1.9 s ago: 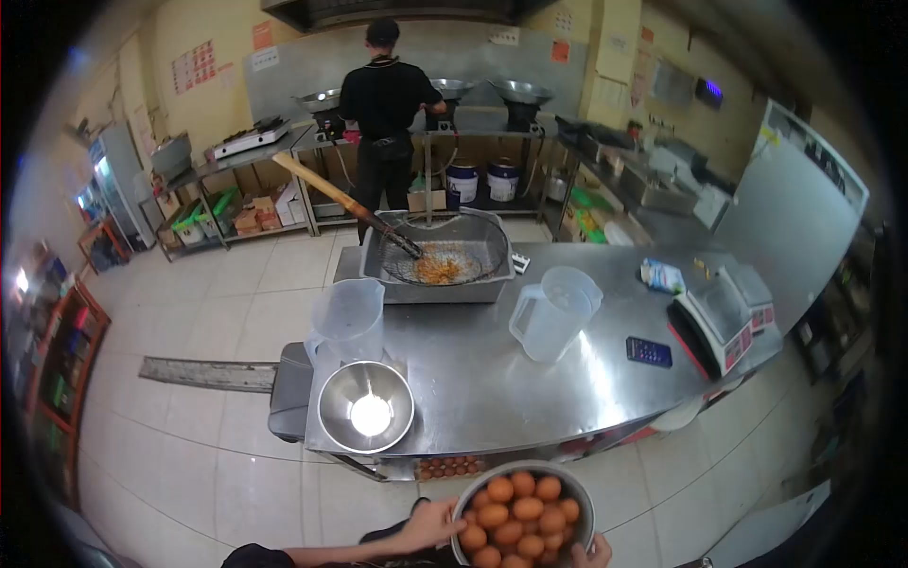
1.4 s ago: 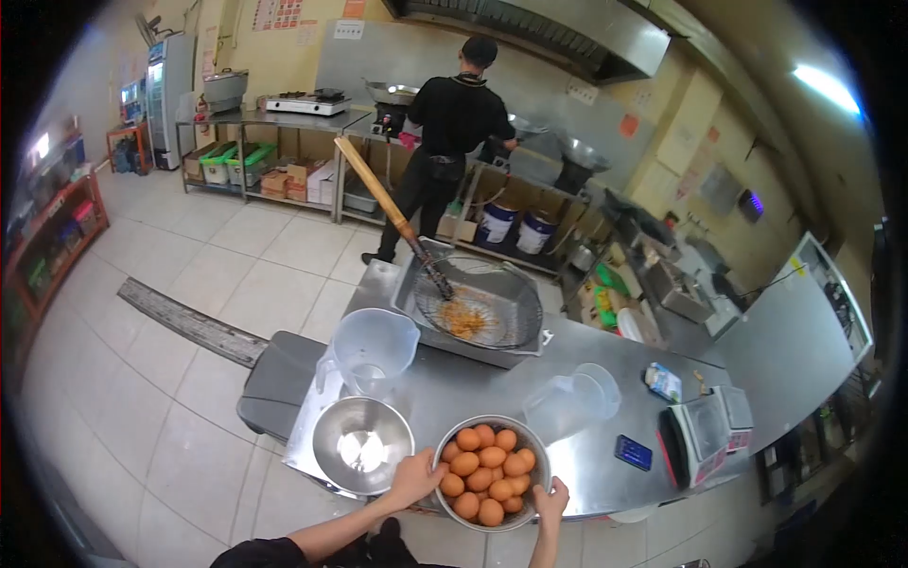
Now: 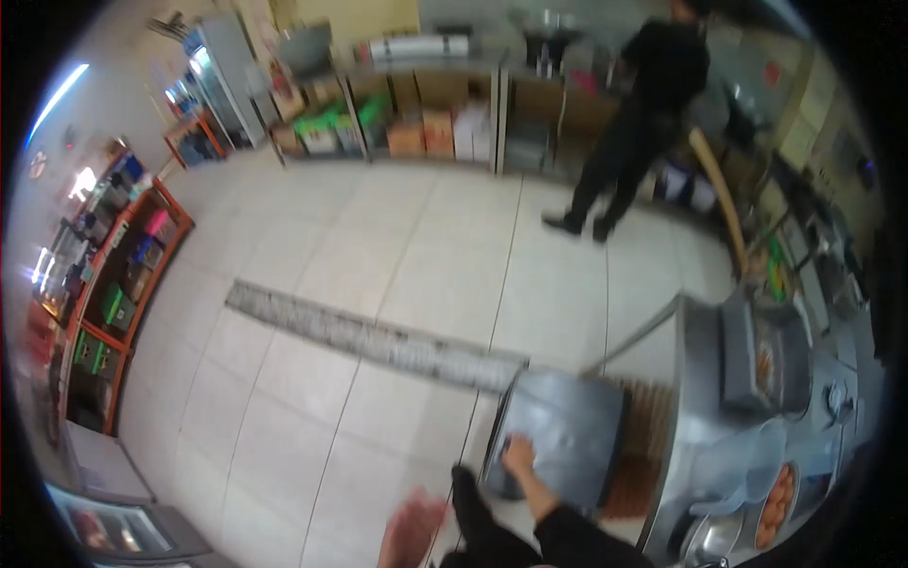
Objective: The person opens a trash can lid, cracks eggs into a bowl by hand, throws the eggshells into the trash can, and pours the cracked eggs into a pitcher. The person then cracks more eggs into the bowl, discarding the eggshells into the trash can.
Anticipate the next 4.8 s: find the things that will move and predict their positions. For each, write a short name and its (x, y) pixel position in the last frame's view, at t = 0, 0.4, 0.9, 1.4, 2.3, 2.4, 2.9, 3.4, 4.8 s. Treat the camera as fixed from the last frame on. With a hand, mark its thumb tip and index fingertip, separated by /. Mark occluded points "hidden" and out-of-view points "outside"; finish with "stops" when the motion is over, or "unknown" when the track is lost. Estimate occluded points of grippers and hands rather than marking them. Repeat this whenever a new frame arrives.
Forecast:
gray trash can with black liner: (556, 437) (556, 437) (556, 437) (546, 431) (523, 462) (527, 463) (521, 476) stops
gray trash can lid: (559, 435) (560, 435) (603, 418) (626, 425) (581, 367) (575, 358) stops
left hand: (398, 489)/(401, 474) (373, 552)/(369, 552) (401, 431)/(405, 430) (501, 440)/(495, 429) (503, 514)/(483, 511) (516, 516)/(491, 518) (510, 550)/(508, 535) unknown
right hand: (504, 446)/(508, 436) (493, 433)/(500, 420) (572, 455)/(581, 441) (618, 466)/(626, 453) (628, 369)/(626, 365) (628, 346)/(625, 342) (597, 417)/(593, 396) outside (785, 517)/(786, 508)

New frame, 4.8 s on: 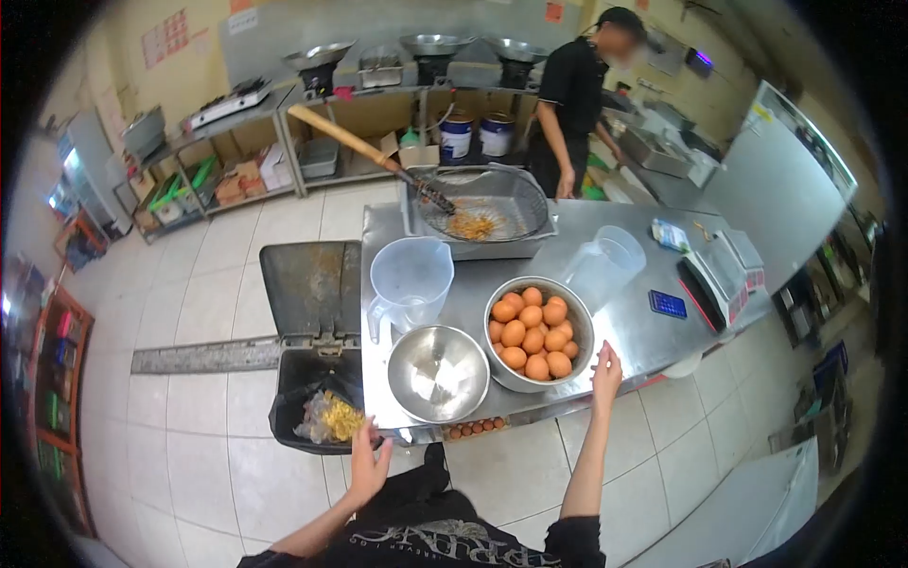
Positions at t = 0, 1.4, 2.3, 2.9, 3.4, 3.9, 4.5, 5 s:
brown egg: hidden (523, 328) (451, 336) (413, 363) (313, 398) hidden hidden hidden
brown egg: hidden hidden hidden hidden (488, 355) (488, 328) (443, 350) (423, 359)
left hand: (388, 440)/(372, 415) (343, 400)/(325, 387) (428, 358)/(421, 330) (407, 373)/(405, 348) (331, 395)/(305, 381) (308, 388)/(282, 383) (440, 360)/(434, 334) (427, 368)/(417, 348)
right hand: (604, 346)/(607, 338) (520, 334)/(514, 318) (442, 342)/(440, 323) (431, 369)/(409, 341) (490, 367)/(478, 342) (483, 328)/(480, 316) (443, 348)/(434, 342) (431, 361)/(415, 338)

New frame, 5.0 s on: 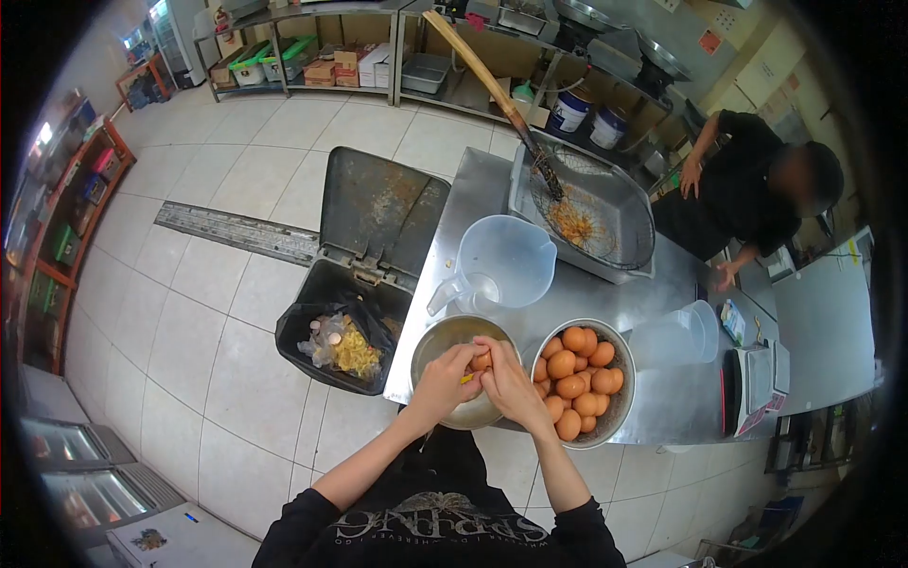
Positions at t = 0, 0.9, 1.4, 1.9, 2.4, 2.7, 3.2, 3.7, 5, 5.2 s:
shiny steel mixing bowl: (464, 372) (464, 372) (464, 372) (464, 372) (464, 372) (464, 372) (464, 372) (464, 372) (443, 369) (444, 369)
brown egg: (481, 362) (386, 363) hidden hidden hidden hidden hidden hidden hidden hidden
brown egg: hidden (565, 361) (568, 346) (513, 357) (490, 366) (488, 361) (477, 355) (323, 337) hidden hidden
brown egg: hidden hidden hidden hidden hidden hidden hidden (574, 339) (541, 350) (527, 348)
left hand: (480, 373)/(480, 348) (403, 374)/(392, 339) (334, 326)/(323, 313) (502, 370)/(509, 337) (488, 381)/(488, 348) (491, 376)/(488, 343) (468, 364)/(477, 338) (339, 345)/(315, 321) (395, 360)/(392, 342) (399, 364)/(392, 345)
right hand: (488, 368)/(482, 336) (548, 362)/(568, 336) (575, 340)/(565, 325) (520, 352)/(515, 335) (496, 371)/(491, 344) (498, 370)/(491, 338) (506, 373)/(490, 339) (568, 349)/(581, 328) (550, 347)/(542, 328) (516, 352)/(523, 327)

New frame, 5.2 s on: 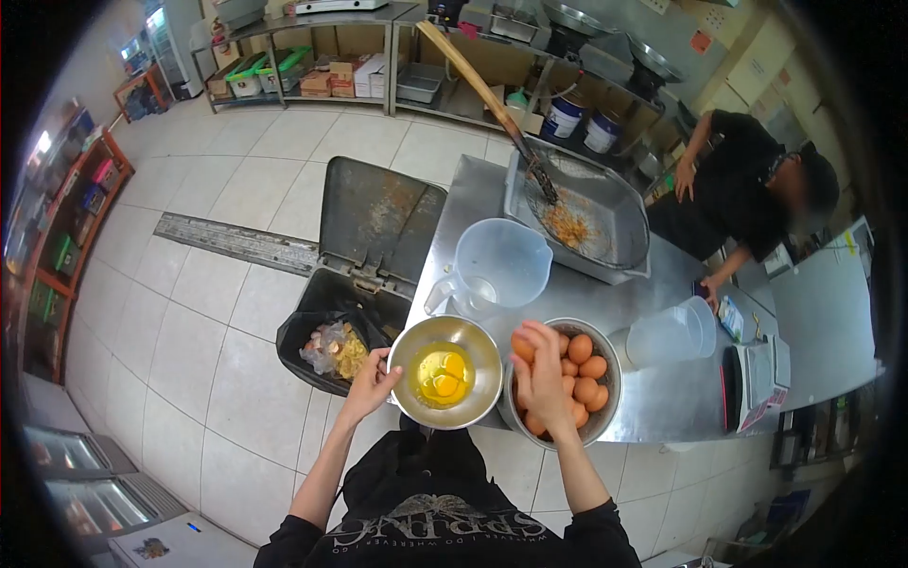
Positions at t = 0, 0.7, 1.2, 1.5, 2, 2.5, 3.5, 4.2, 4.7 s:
brown egg: (525, 346) (481, 364) (446, 353) (455, 364) hidden hidden hidden hidden hidden
brown egg: hidden hidden hidden hidden (527, 393) (519, 348) (467, 363) (431, 363) hidden
left hand: (400, 367)/(393, 348) (473, 375)/(475, 345) (445, 359)/(448, 333) (464, 372)/(455, 335) (348, 336)/(324, 314) (369, 347)/(353, 328) (468, 379)/(462, 348) (444, 376)/(425, 338) (336, 335)/(312, 317)
right hand: (514, 350)/(520, 326) (482, 368)/(479, 337) (474, 367)/(458, 330) (455, 377)/(453, 329) (528, 403)/(527, 379) (507, 357)/(514, 332) (474, 372)/(464, 344) (468, 380)/(470, 344) (555, 349)/(549, 330)

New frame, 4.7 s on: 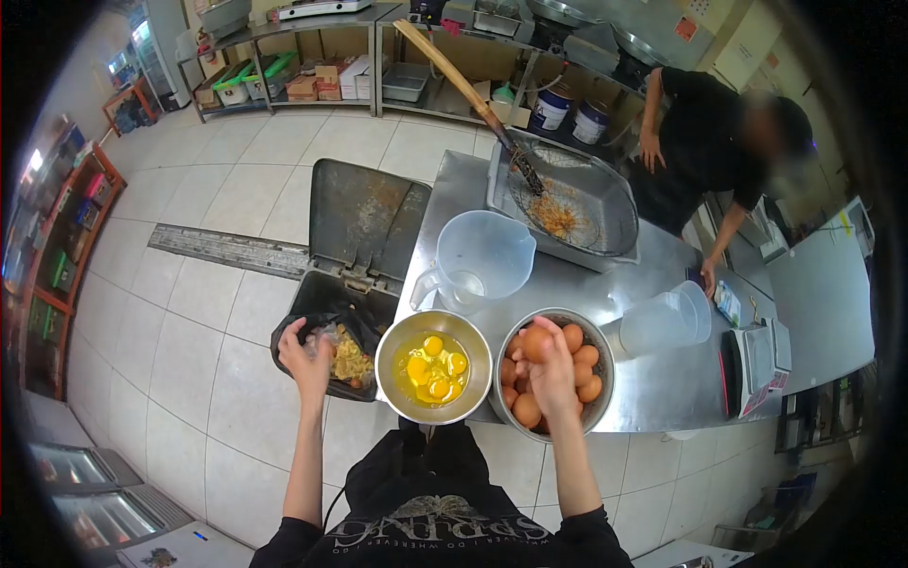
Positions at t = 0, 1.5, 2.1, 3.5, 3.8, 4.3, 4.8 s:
brown egg: (536, 344) (332, 351) hidden hidden hidden hidden hidden
brown egg: hidden (527, 411) (515, 340) (382, 361) hidden hidden hidden
brown egg: hidden hidden hidden hidden (550, 400) (502, 341) (469, 344)
left hand: (324, 335)/(300, 318) (351, 355)/(330, 329) (326, 333)/(297, 314) (407, 368)/(375, 337) (351, 354)/(320, 321) (370, 340)/(345, 309) (459, 358)/(458, 322)
right hand: (541, 339)/(534, 320) (527, 417)/(513, 392) (504, 343)/(518, 315) (499, 388)/(506, 352) (546, 413)/(538, 389) (499, 348)/(503, 323) (473, 353)/(467, 322)

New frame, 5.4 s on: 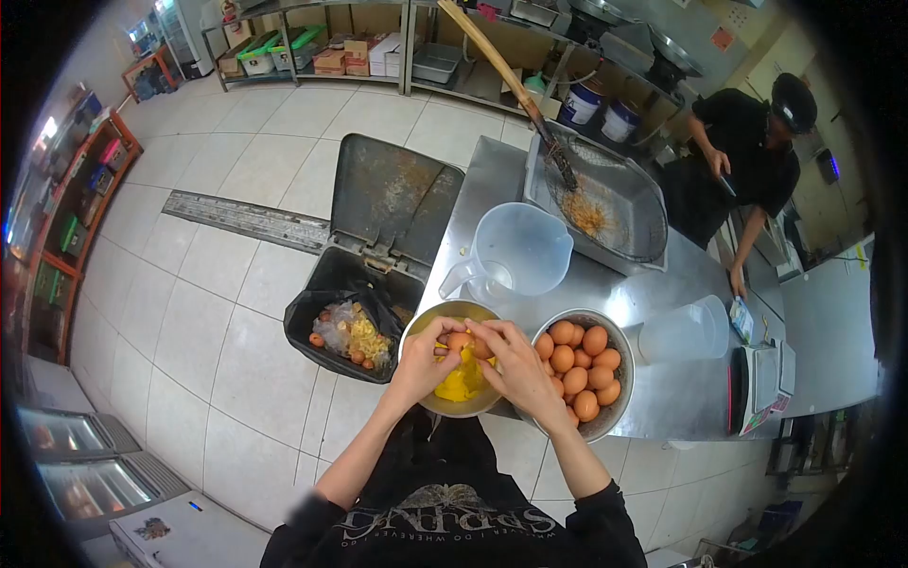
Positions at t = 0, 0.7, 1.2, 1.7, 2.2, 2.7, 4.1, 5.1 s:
brown egg: (468, 344) (350, 324) hidden hidden hidden hidden hidden hidden
left hand: (458, 347)/(461, 325) (358, 330)/(334, 303) (360, 359)/(338, 340) (356, 367)/(333, 350) (358, 368)/(334, 351) (350, 368)/(327, 356) (388, 376)/(390, 366) (411, 384)/(404, 369)
right hand: (487, 360)/(472, 322) (503, 353)/(506, 327) (455, 360)/(443, 353) (476, 384)/(462, 377) (442, 350)/(442, 348) (443, 351)/(439, 349) (429, 377)/(424, 366) (419, 377)/(418, 368)

